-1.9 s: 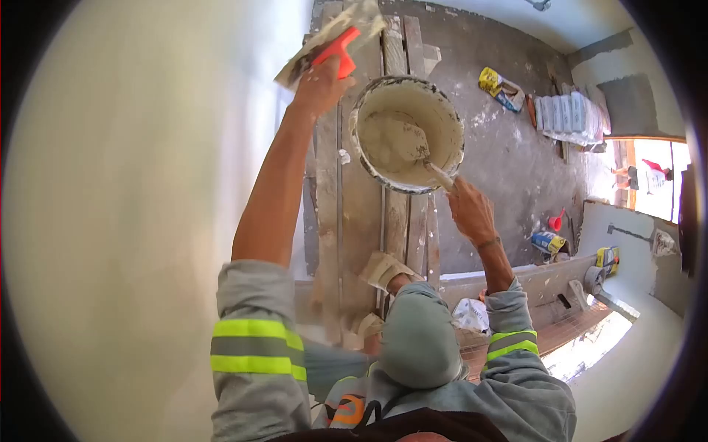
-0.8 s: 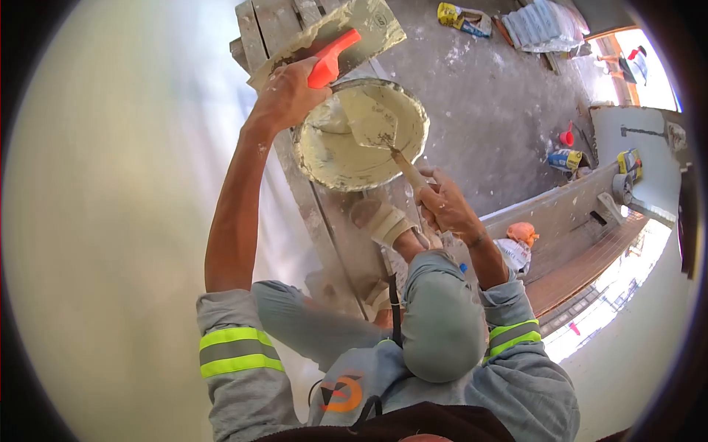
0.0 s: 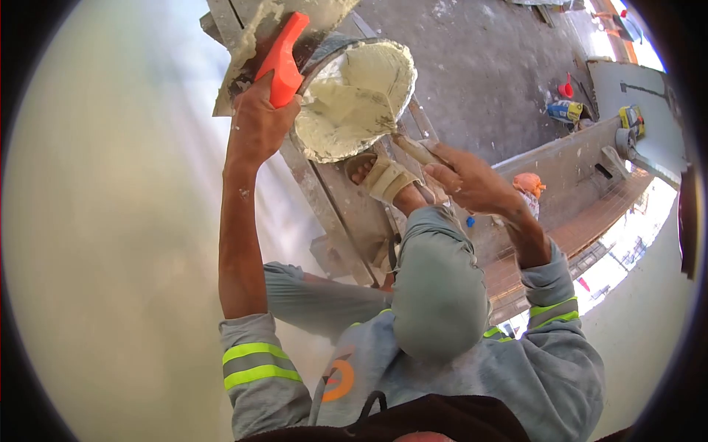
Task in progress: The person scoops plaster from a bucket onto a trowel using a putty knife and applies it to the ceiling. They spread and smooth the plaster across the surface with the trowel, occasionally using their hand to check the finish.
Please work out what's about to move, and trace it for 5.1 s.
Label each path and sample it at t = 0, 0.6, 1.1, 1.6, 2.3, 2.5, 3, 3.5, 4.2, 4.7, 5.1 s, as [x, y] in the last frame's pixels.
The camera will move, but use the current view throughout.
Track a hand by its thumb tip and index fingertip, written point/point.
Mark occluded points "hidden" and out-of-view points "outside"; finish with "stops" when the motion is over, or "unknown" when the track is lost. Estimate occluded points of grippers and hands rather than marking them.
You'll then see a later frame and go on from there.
steel trowel with red handle: [283, 46] [276, 33] [281, 40] [319, 29] [374, 19] [381, 21] [365, 24] [424, 24] [247, 16] [185, 138] [243, 88]
putty knife with wooden handle: [391, 130] [394, 106] [383, 80] [399, 64] [411, 83] [418, 72] [415, 75] [419, 93] [367, 88] [293, 59] [225, 115]
plaster bucket: [352, 99] [356, 89] [351, 88] [358, 79] [377, 89] [378, 92] [383, 93] [382, 80] [329, 51] [196, 184] [196, 184]
left hand: [296, 94]/[292, 83] [294, 72]/[289, 65] [311, 49]/[314, 25] [321, 26]/[320, 20] [373, 37]/[360, 35] [376, 35]/[365, 33] [381, 44]/[369, 38] [410, 27]/[404, 25] [264, 12]/[249, 7] [175, 159]/[185, 145] [249, 107]/[250, 73]
right hand: [432, 167]/[425, 150] [438, 142]/[432, 118] [435, 98]/[416, 83] [446, 94]/[442, 73] [465, 103]/[454, 86] [472, 100]/[466, 83] [457, 88]/[459, 77] [449, 105]/[459, 101] [413, 97]/[427, 110] [364, 51]/[392, 72] [336, 166]/[308, 106]

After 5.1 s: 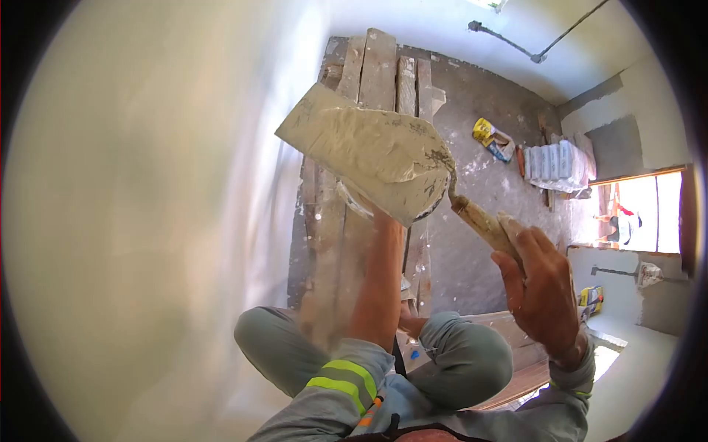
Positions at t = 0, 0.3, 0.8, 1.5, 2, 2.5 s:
steel trowel with red handle: [360, 152] [361, 149] [353, 156] [245, 227] [195, 306] [167, 377]
putty knife with wooden handle: [452, 188] [448, 193] [472, 174] [385, 244] hidden hidden
left hand: [355, 170]/[371, 146] [358, 173]/[374, 150] [338, 169]/[358, 149] [236, 245]/[261, 223] [183, 346]/[196, 318] unknown
right hand: [505, 256]/[509, 223] [498, 275]/[506, 233] [525, 259]/[522, 236] [321, 189]/[318, 179] [230, 302]/[199, 283] [201, 380]/[178, 377]

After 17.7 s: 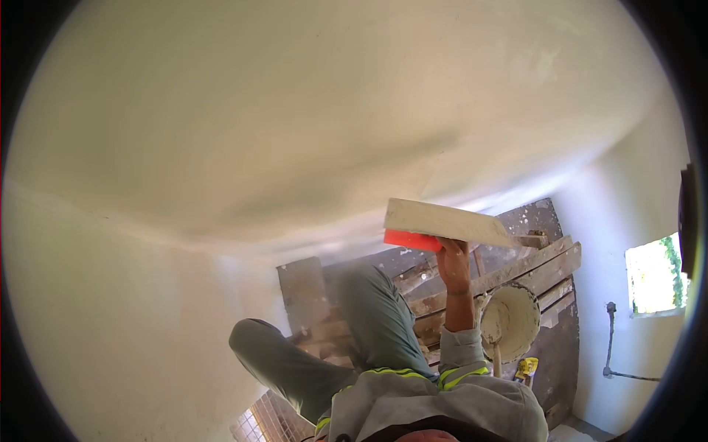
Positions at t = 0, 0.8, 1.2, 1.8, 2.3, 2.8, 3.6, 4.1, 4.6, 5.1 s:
steel trowel with red handle: hidden [470, 252] [437, 181] [394, 211] [388, 170] outside [423, 186] [465, 113] [349, 239] [309, 185]

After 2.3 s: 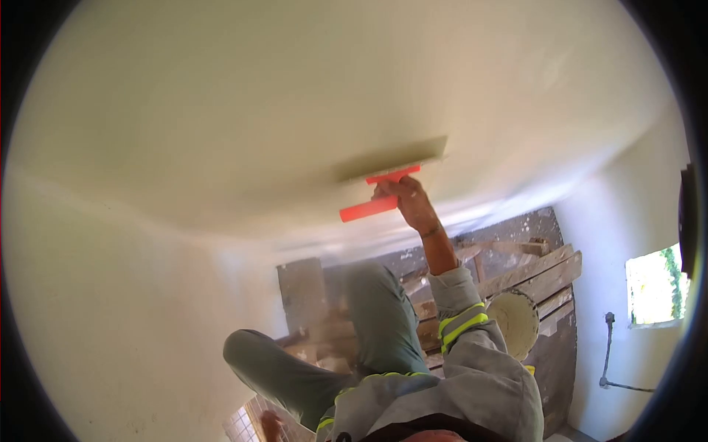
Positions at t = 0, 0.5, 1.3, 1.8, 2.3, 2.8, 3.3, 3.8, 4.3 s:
steel trowel with red handle: [392, 171] [422, 0] [426, 190] [471, 115] [350, 240] [313, 183] [359, 226] [296, 143] [387, 225]
left hand: [271, 412]/[274, 413] [250, 363]/[252, 364] [274, 436]/[278, 441] [185, 351]/[194, 356] [233, 260]/[237, 270] [243, 244]/[243, 258] [241, 275]/[242, 285] [272, 248]/[270, 260] [266, 284]/[261, 291]
right hand: [387, 183]/[381, 186] [486, 61]/[472, 21] [422, 196]/[419, 195] [480, 131]/[464, 113] [341, 247]/[340, 243] [307, 200]/[309, 195] [352, 233]/[352, 229] [309, 141]/[296, 139] [383, 230]/[381, 226]

